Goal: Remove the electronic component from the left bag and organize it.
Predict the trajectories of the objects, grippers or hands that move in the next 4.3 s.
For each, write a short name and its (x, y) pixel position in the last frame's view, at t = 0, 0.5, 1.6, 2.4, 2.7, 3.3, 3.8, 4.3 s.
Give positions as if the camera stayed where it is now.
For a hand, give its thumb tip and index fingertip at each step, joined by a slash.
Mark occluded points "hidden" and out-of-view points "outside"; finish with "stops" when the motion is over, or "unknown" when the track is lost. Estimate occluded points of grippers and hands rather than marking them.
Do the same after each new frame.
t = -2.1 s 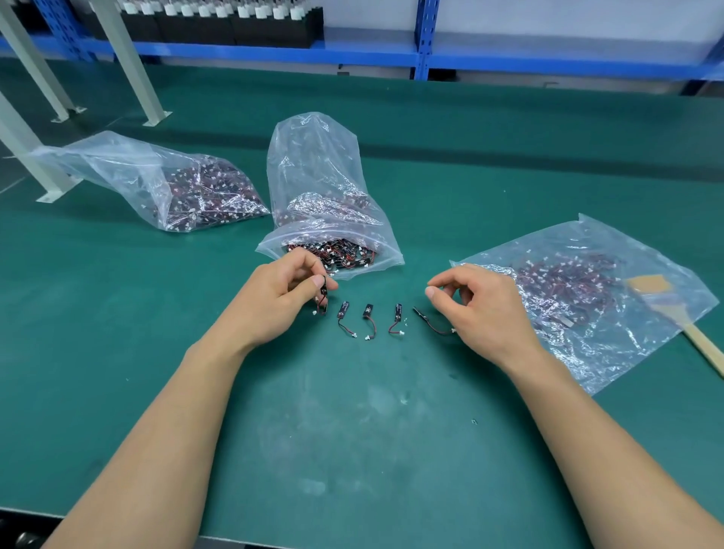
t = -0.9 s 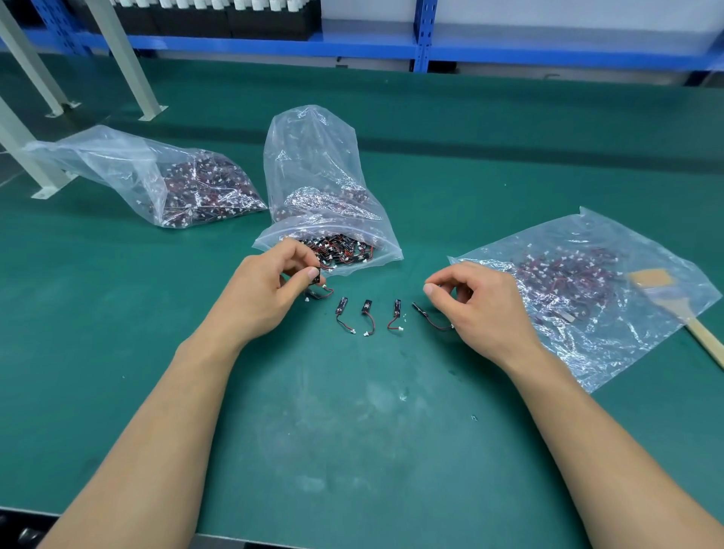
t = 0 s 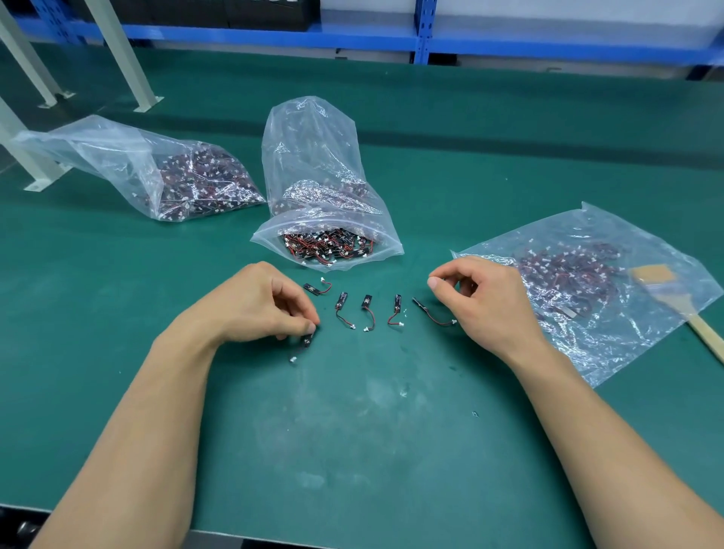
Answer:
small black wired component: hidden hidden (344, 244) (347, 361) (353, 361) (358, 362) (351, 366) (360, 359)
left hand: (311, 330)/(319, 326) (324, 262)/(330, 258) (337, 242)/(341, 243) (342, 348)/(350, 349) (342, 354)/(348, 351) (347, 366)/(349, 349) (352, 374)/(356, 355) (348, 351)/(345, 350)
right hand: (434, 282)/(432, 286) (432, 281)/(430, 286) (430, 282)/(428, 286) (431, 281)/(429, 285) (432, 280)/(429, 285) (367, 342)/(373, 343) (351, 363)/(354, 359) (364, 351)/(371, 350)

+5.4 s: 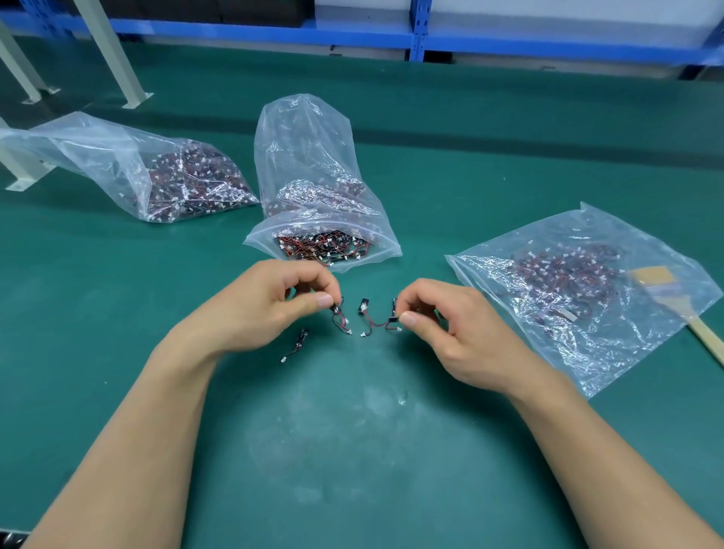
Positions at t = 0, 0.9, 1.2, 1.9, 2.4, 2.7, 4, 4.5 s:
small black wired component: (338, 312) (333, 365) stops
small black wired component: (389, 323) (367, 362) stops
small black wired component: hidden hidden hidden hidden hidden hidden (376, 295) (392, 307)
tangled bunch of wired components: hidden hidden hidden (318, 245) (321, 252) (318, 254) (377, 254) (392, 267)
left hand: (330, 300)/(334, 306) (338, 348)/(330, 321) (326, 267)/(335, 252) (311, 246)/(324, 234) (317, 239)/(326, 234) (318, 236)/(323, 228) (365, 258)/(358, 244) (377, 269)/(372, 258)
right hand: (405, 314)/(405, 321) (371, 339)/(367, 336) (387, 321)/(383, 316) (398, 310)/(395, 307) (398, 308)/(395, 307) (398, 309)/(396, 310) (378, 315)/(388, 278) (383, 315)/(385, 313)

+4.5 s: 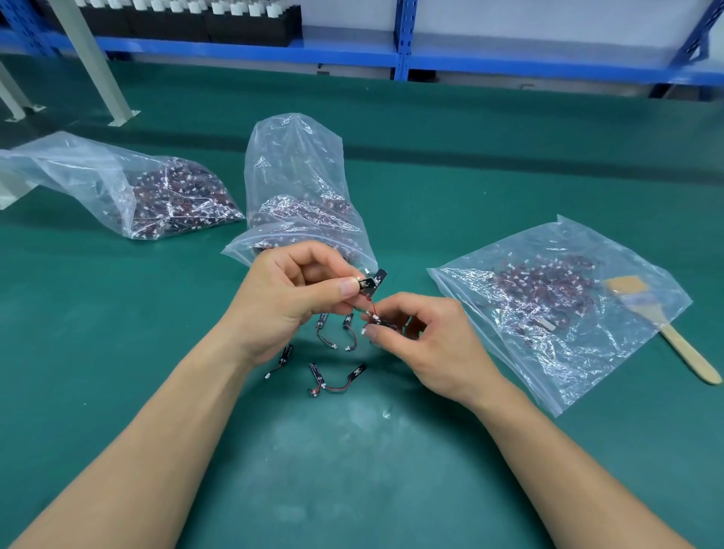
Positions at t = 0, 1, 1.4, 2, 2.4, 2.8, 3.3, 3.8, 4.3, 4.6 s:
small black wired component: (373, 321) (406, 380) (396, 385) (387, 365) (390, 372) (381, 363) (401, 381) (403, 369) (401, 385) (401, 385)
small black wired component: (369, 314) (381, 333) (373, 327) stops
tangled bunch of wired components: (371, 283) (368, 288) (355, 272) (352, 268) (351, 268) (353, 268) (354, 272) (355, 273) (356, 275) (347, 266)
left hand: (357, 285)/(351, 275) (357, 283)/(375, 277) (341, 269)/(360, 260) (336, 266)/(356, 257) (336, 265)/(356, 256) (338, 267)/(357, 257) (338, 269)/(357, 260) (340, 271)/(359, 260) (343, 271)/(362, 263) (333, 265)/(351, 255)
right hand: (365, 330)/(368, 327) (393, 364)/(394, 365) (389, 366)/(391, 368) (395, 355)/(394, 361) (400, 360)/(387, 351) (410, 368)/(387, 368) (426, 391)/(391, 356) (416, 358)/(409, 378) (422, 357)/(397, 360) (416, 322)/(398, 331)

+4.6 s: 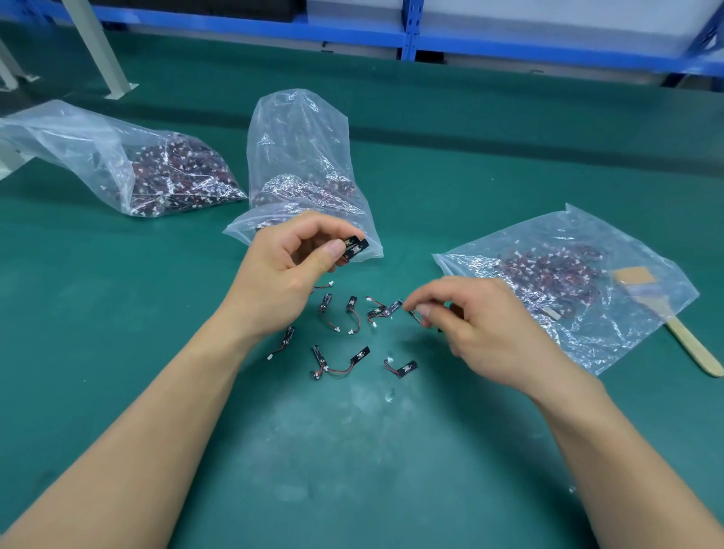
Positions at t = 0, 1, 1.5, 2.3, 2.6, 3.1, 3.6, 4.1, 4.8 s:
small black wired component: (377, 310) (429, 338) (431, 361) stops
tangled bunch of wired components: (354, 247) (320, 220) (342, 241) (346, 274) (301, 247) (301, 252) (308, 257) (301, 230) hidden
left hand: (340, 245)/(359, 236) (307, 219)/(322, 206) (325, 243)/(345, 232) (332, 269)/(349, 265) (302, 232)/(311, 217) (277, 251)/(312, 244) (301, 263)/(310, 262) (296, 234)/(295, 225) (283, 259)/(302, 256)
right hand: (422, 306)/(404, 315) (422, 334)/(423, 333) (432, 300)/(410, 292) (369, 294)/(382, 236) (382, 294)/(387, 257) (393, 292)/(393, 269) (402, 289)/(399, 272) (405, 291)/(401, 277) (468, 257)/(464, 247)

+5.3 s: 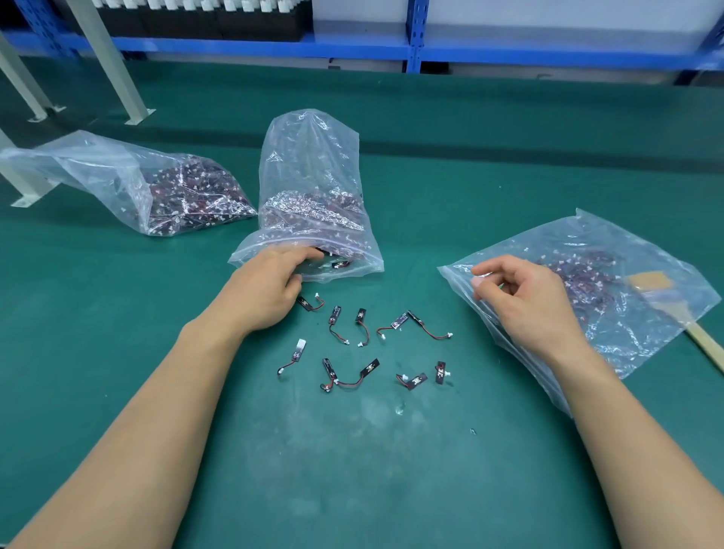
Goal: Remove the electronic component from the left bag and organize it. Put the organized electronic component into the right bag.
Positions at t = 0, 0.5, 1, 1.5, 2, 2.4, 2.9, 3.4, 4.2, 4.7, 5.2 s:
small black wired component: (366, 370) (366, 370) (366, 370) (366, 370) (366, 370) (366, 370) (366, 370) (366, 370) (366, 370) (366, 370) (393, 373)
small black wired component: (414, 381) (414, 381) (414, 381) (414, 381) (414, 381) (414, 381) (414, 381) (414, 381) (414, 381) (414, 381) (438, 367)
left hand: (294, 274)/(319, 251) (301, 281)/(316, 271) (303, 271)/(312, 266) (313, 304)/(318, 287) (310, 298)/(316, 282) (305, 291)/(313, 278) (306, 290)/(314, 278) (306, 291)/(314, 277) (327, 306)/(332, 286) (422, 386)/(390, 288) (441, 343)/(415, 273)
right hand: (475, 279)/(473, 278) (466, 286)/(466, 289) (466, 289)/(465, 295) (465, 290)/(466, 294) (469, 287)/(468, 294) (470, 287)/(469, 293) (471, 287)/(470, 293) (469, 288)/(470, 296) (475, 298)/(484, 294) (480, 321)/(489, 307) (480, 299)/(479, 305)

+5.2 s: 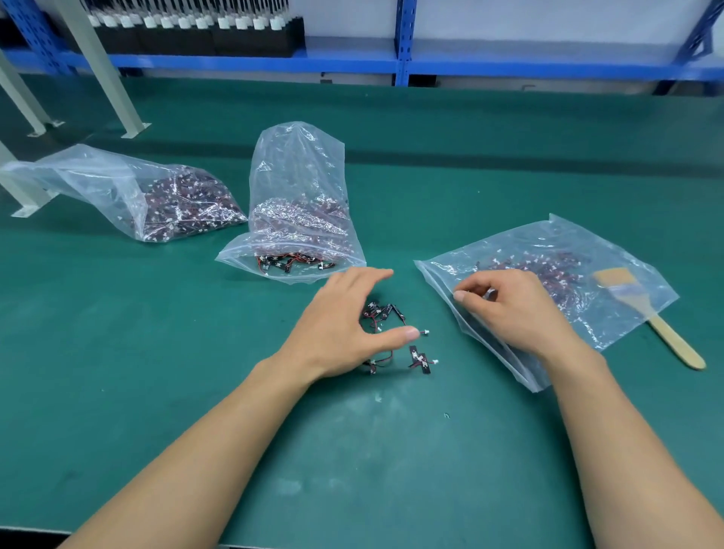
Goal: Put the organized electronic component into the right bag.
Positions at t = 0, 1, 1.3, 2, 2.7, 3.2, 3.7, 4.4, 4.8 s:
handful of black wired components: (382, 329) (400, 312) (397, 298) (449, 304) (470, 311) (467, 307) (462, 305) (465, 302) (468, 302)
left hand: (415, 332)/(394, 271) (400, 308)/(381, 304) (405, 294)/(390, 307) (445, 283)/(431, 304) (472, 280)/(489, 278) (456, 291)/(467, 279) (454, 315)/(444, 293) (455, 295)/(454, 285) (436, 315)/(484, 316)
right hand: (456, 295)/(454, 300) (461, 285)/(457, 292) (460, 283)/(458, 290) (471, 264)/(469, 273) (472, 256)/(469, 260) (473, 256)/(470, 261) (470, 257)/(467, 263) (466, 263)/(462, 266) (466, 265)/(461, 271)

